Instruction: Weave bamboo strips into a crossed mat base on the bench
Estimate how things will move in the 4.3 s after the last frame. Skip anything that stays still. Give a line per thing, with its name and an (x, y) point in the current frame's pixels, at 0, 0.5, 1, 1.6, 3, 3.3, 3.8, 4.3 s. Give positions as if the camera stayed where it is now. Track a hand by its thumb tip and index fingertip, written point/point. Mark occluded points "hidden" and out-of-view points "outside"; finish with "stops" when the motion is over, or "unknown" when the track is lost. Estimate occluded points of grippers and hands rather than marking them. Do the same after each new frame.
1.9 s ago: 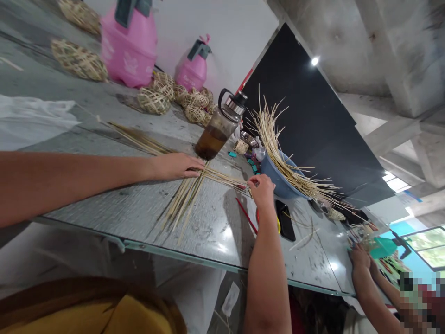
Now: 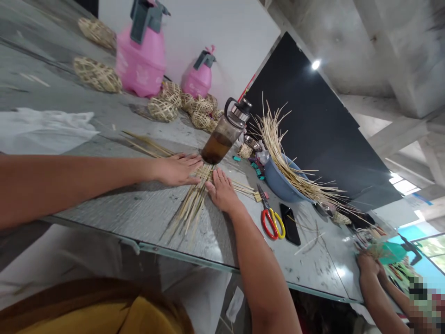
left hand: (199, 181)/(203, 167) (184, 178)/(188, 161) unknown

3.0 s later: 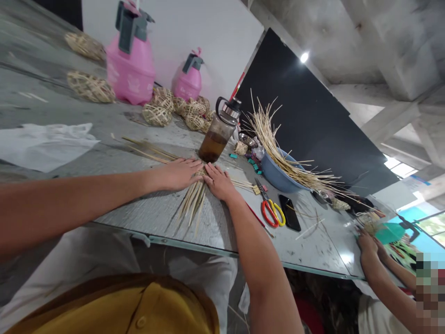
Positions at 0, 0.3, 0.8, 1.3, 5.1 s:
left hand: (201, 177)/(203, 167) (200, 176)/(204, 167) (200, 176)/(203, 168) (198, 176)/(202, 168) (204, 186)/(212, 179)

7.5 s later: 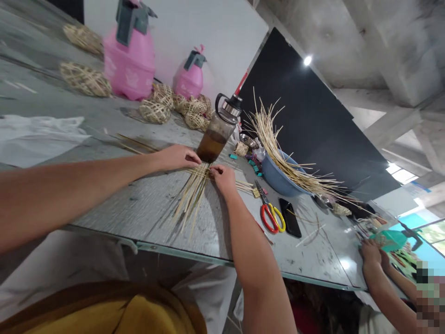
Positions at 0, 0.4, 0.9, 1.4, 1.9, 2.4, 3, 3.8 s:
right hand: (211, 170)/(208, 171) (207, 172)/(202, 170) (210, 172)/(205, 172) (212, 171)/(205, 170) (211, 171)/(203, 169) (211, 173)/(203, 163) (213, 173)/(207, 167) (215, 172)/(209, 172)

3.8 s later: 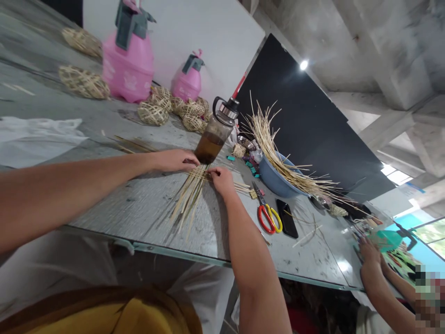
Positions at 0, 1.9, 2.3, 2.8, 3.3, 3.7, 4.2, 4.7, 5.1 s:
right hand: (212, 173)/(206, 173) (210, 177)/(200, 170) (213, 174)/(206, 168) (211, 174)/(210, 170) (210, 175)/(211, 170) (209, 177)/(208, 172) (210, 177)/(208, 172) (200, 179)/(203, 173) (202, 178)/(203, 174)

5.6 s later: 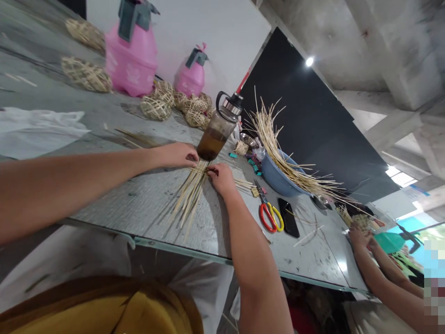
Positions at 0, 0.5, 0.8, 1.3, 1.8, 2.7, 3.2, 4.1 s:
left hand: (195, 165)/(196, 164) (198, 168)/(202, 171) (198, 170)/(202, 168) (198, 170)/(205, 166) (198, 170)/(203, 168) (198, 171)/(203, 170) (198, 170)/(199, 163) (198, 170)/(205, 166)

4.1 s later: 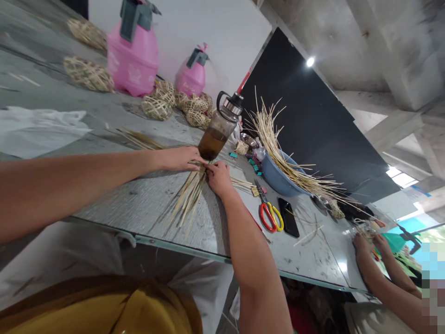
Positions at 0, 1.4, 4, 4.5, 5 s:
left hand: (198, 169)/(206, 166) (199, 170)/(200, 167) (203, 177)/(211, 171) stops

